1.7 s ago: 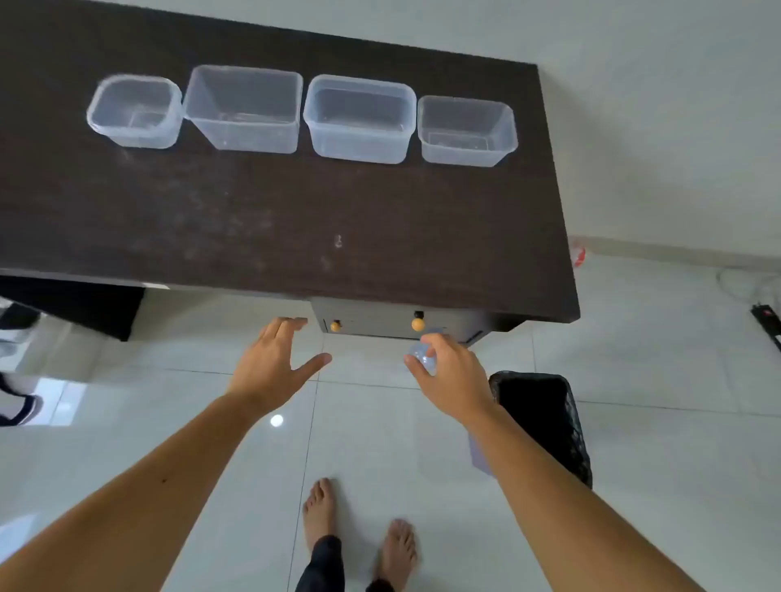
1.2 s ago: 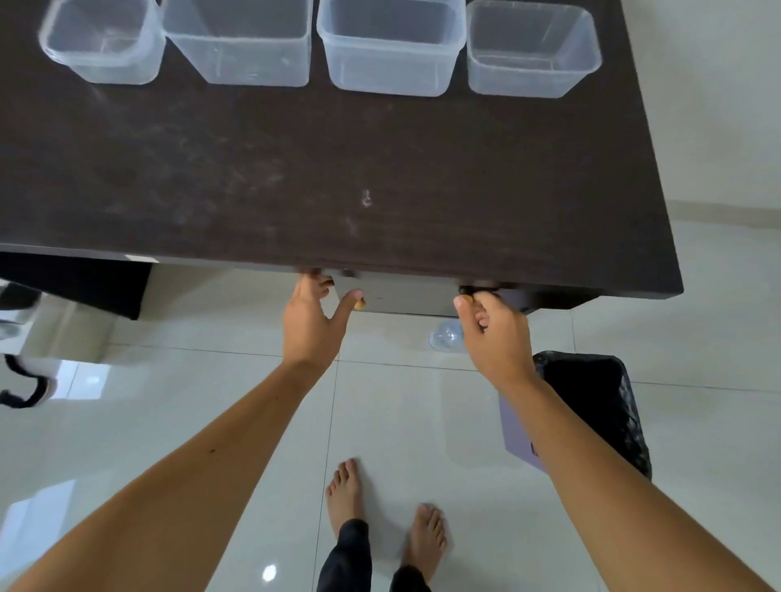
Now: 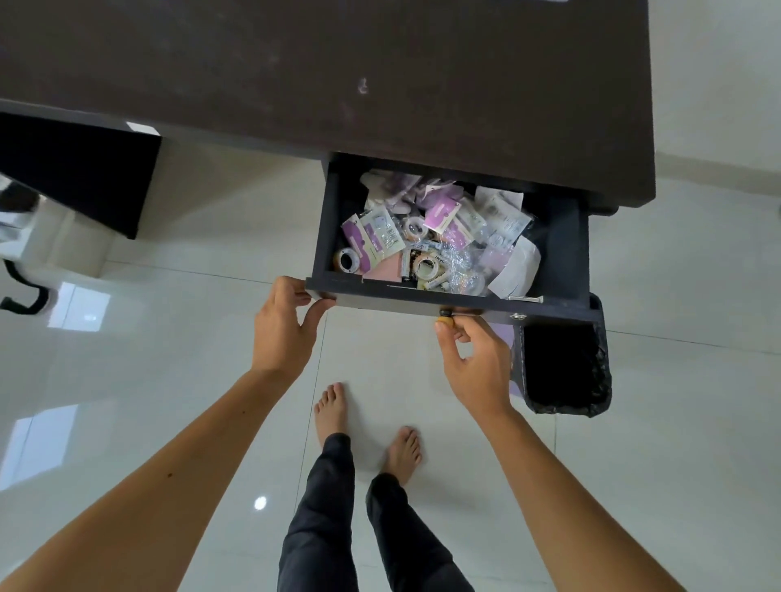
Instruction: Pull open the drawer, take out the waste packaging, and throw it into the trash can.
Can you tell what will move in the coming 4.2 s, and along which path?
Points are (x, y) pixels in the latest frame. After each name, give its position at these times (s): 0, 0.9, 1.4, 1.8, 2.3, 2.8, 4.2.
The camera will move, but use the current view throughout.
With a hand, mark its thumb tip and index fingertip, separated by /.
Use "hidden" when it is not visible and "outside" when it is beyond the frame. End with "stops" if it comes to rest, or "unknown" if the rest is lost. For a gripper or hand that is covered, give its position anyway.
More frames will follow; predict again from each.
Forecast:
black desk drawer: (451, 244) (452, 273) stops
bunch of clear and purple plastic packaging: (433, 232) (433, 232) (433, 232) (433, 232) (433, 232) (429, 268) (414, 285)
left hand: (326, 300)/(307, 293) (321, 355)/(301, 347) (324, 359)/(306, 351) (323, 364)/(306, 351) (351, 324)/(330, 290) (394, 305)/(382, 251) (419, 295)/(420, 279)
right hand: (446, 327)/(449, 330) (442, 379)/(446, 383) (444, 380)/(447, 382) (446, 388)/(451, 374) (476, 326)/(485, 310) (457, 306)/(481, 262) (425, 280)/(435, 271)

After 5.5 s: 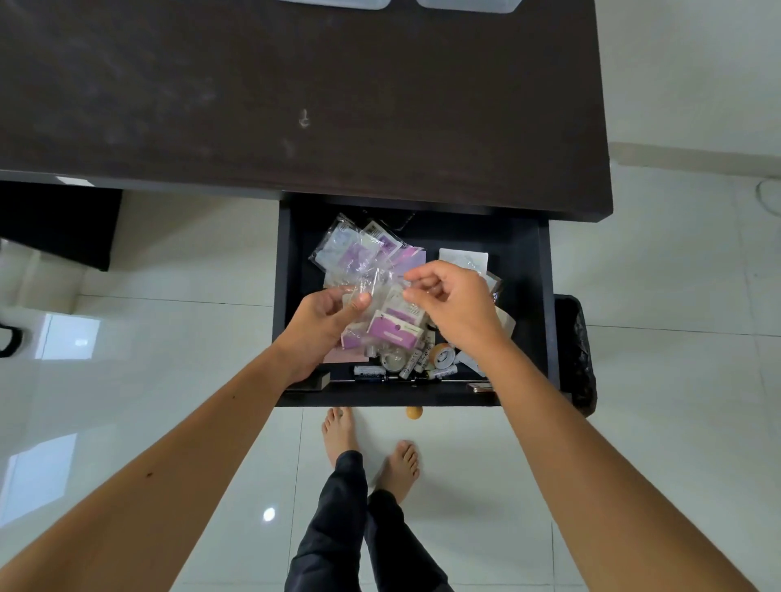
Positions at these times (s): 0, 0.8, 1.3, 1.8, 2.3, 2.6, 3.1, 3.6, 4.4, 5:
bunch of clear and purple plastic packaging: (381, 311) (359, 307) (377, 310) (364, 309) (369, 278) (374, 274) (374, 274) (389, 283) (388, 273) (350, 257)
left hand: (371, 296)/(371, 298) (361, 315)/(359, 305) (385, 313)/(374, 315) (365, 315)/(361, 309) (361, 280)/(322, 252) (359, 272)/(329, 245) (360, 276)/(345, 264) (376, 287)/(368, 278) (398, 289)/(380, 267) (350, 273)/(334, 250)
right hand: (404, 292)/(403, 279) (446, 284)/(453, 280) (420, 303)/(429, 301) (476, 286)/(476, 272) (426, 242)/(434, 222) (402, 264)/(413, 251) (401, 265)/(400, 255) (426, 279)/(424, 268) (412, 280)/(416, 269) (477, 346)/(471, 340)

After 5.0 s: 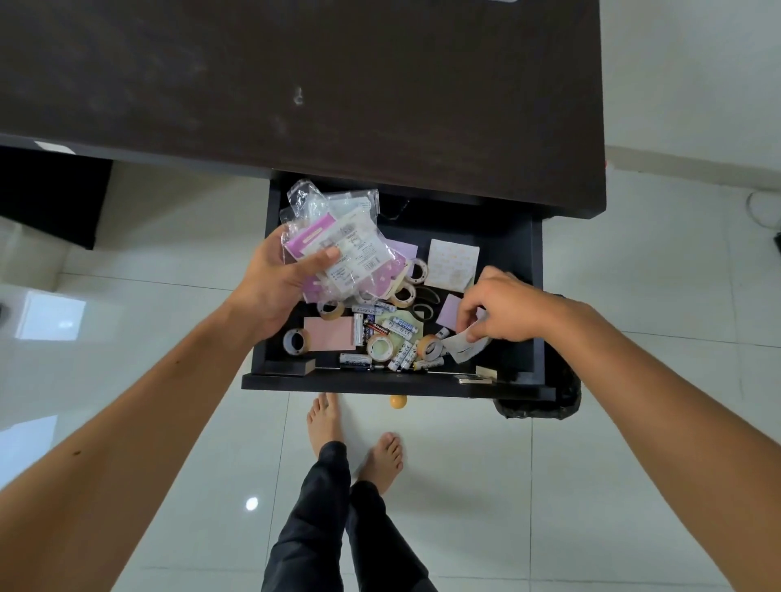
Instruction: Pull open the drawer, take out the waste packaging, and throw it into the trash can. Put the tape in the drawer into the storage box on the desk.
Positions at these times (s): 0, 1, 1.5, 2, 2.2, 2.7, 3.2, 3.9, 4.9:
bunch of clear and purple plastic packaging: (342, 244) (417, 271) (506, 306) (596, 364) (574, 370) (523, 345) (511, 361) (511, 361) hidden
left hand: (338, 257)/(324, 234) (435, 273)/(422, 241) (576, 303)/(551, 274) (689, 372)/(679, 349) (652, 378)/(628, 355) (586, 358)/(553, 331) (576, 368)/(537, 339) (620, 339)/(591, 290) (352, 287)/(346, 261)
right hand: (464, 338)/(459, 332) (454, 270)/(468, 273) (589, 312)/(593, 289) (705, 401)/(723, 386) (664, 408)/(676, 400) (608, 376)/(624, 370) (608, 384)/(616, 373) (645, 329)/(657, 308) (412, 281)/(425, 256)

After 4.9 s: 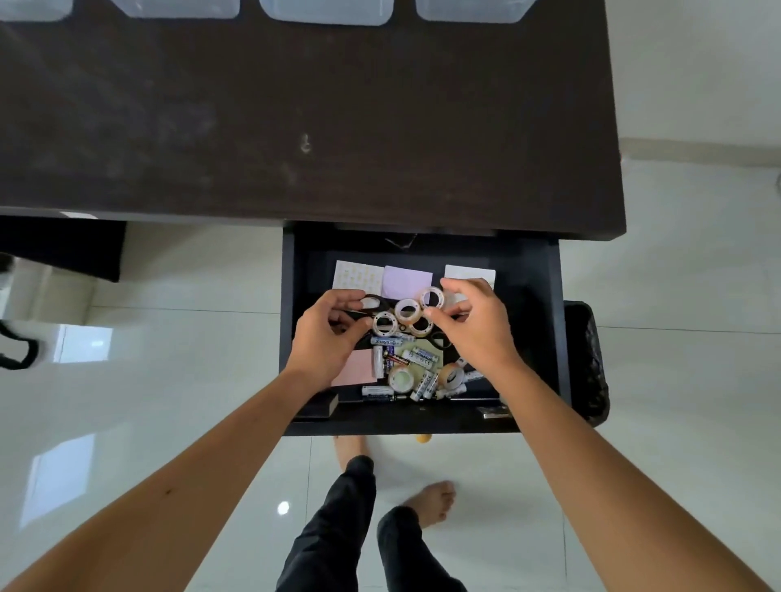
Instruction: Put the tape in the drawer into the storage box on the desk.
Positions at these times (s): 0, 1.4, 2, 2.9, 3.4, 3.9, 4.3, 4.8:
stack of small yellowish tape rolls: (410, 314) (404, 333) (414, 348) (398, 319) (388, 320) (372, 316) (354, 302) (315, 284)
left hand: (369, 322)/(362, 296) (381, 341)/(380, 320) (379, 314)/(378, 301) (404, 321)/(402, 300) (395, 323)/(394, 306) (376, 314)/(378, 300) (358, 305)/(358, 287) (313, 286)/(314, 268)
right hand: (428, 311)/(441, 284) (412, 331)/(402, 308) (417, 352)/(410, 335) (399, 320)/(397, 300) (392, 325)/(391, 301) (387, 314)/(374, 298) (377, 290)/(369, 285) (351, 334)/(336, 305)

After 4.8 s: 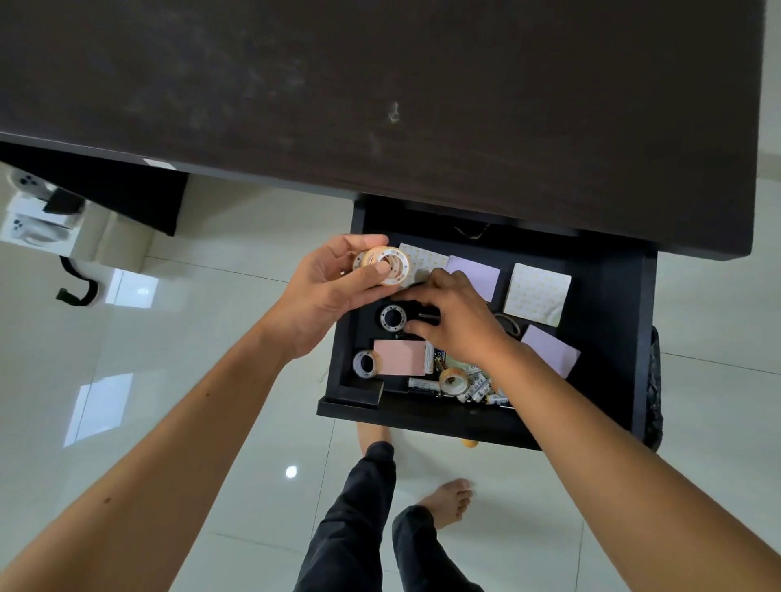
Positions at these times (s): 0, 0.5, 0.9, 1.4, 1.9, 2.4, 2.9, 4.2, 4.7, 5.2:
stack of small yellowish tape rolls: (383, 265) (391, 267) (451, 286) (489, 300) (465, 298) (438, 281) (409, 273) (396, 268) (388, 258) (351, 205)
short stack of small yellowish tape rolls: (505, 382) (505, 382) (505, 382) (505, 382) (505, 382) (460, 379) (445, 375) (379, 366) (400, 345) (401, 297)
left hand: (385, 268)/(385, 248) (394, 270)/(394, 248) (463, 291)/(465, 270) (512, 313)/(504, 285) (486, 314)/(477, 287) (458, 299)/(450, 272) (421, 292)/(417, 264) (404, 284)/(400, 256) (393, 267)/(389, 239) (342, 200)/(344, 173)
right hand: (406, 322)/(394, 290) (414, 321)/(418, 294) (517, 308)/(523, 270) (521, 322)/(526, 284) (517, 369)/(509, 344) (463, 383)/(449, 353) (457, 372)/(445, 367) (364, 379)/(366, 350) (384, 354)/(382, 326) (386, 300)/(378, 265)

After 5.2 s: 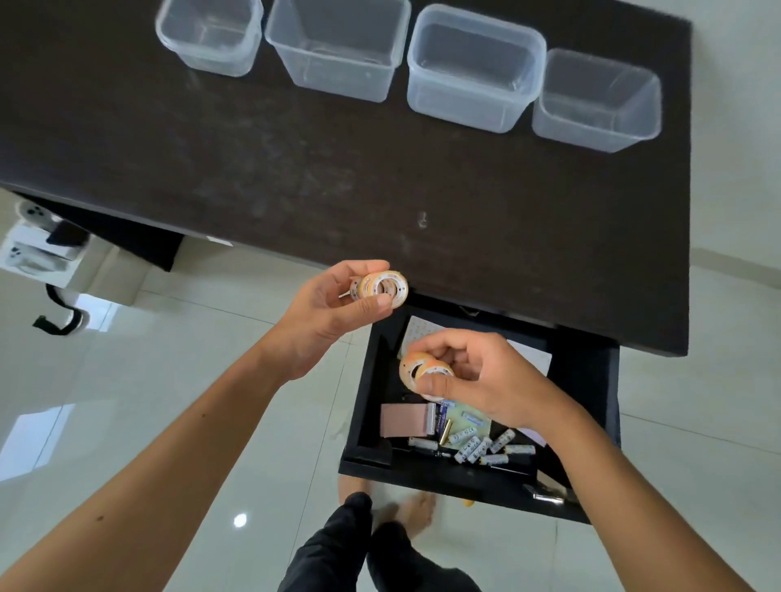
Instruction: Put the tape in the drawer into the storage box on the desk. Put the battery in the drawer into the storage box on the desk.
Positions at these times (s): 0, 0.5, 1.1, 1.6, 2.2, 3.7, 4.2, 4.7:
stack of small yellowish tape rolls: (381, 288) (274, 198) (173, 39) (186, 14) (207, 39) (207, 39) hidden hidden
short stack of small yellowish tape rolls: (426, 375) (340, 205) (217, 0) (205, 30) (205, 30) hidden hidden hidden
left hand: (390, 299)/(387, 272) (266, 182)/(268, 167) (148, 1)/outside outside outside (446, 361)/(450, 337) (440, 364)/(445, 341) (439, 388)/(446, 367)
right hand: (419, 380)/(410, 349) (327, 198)/(325, 181) outside outside outside (483, 396)/(480, 379) (471, 403)/(465, 382) (459, 407)/(459, 392)

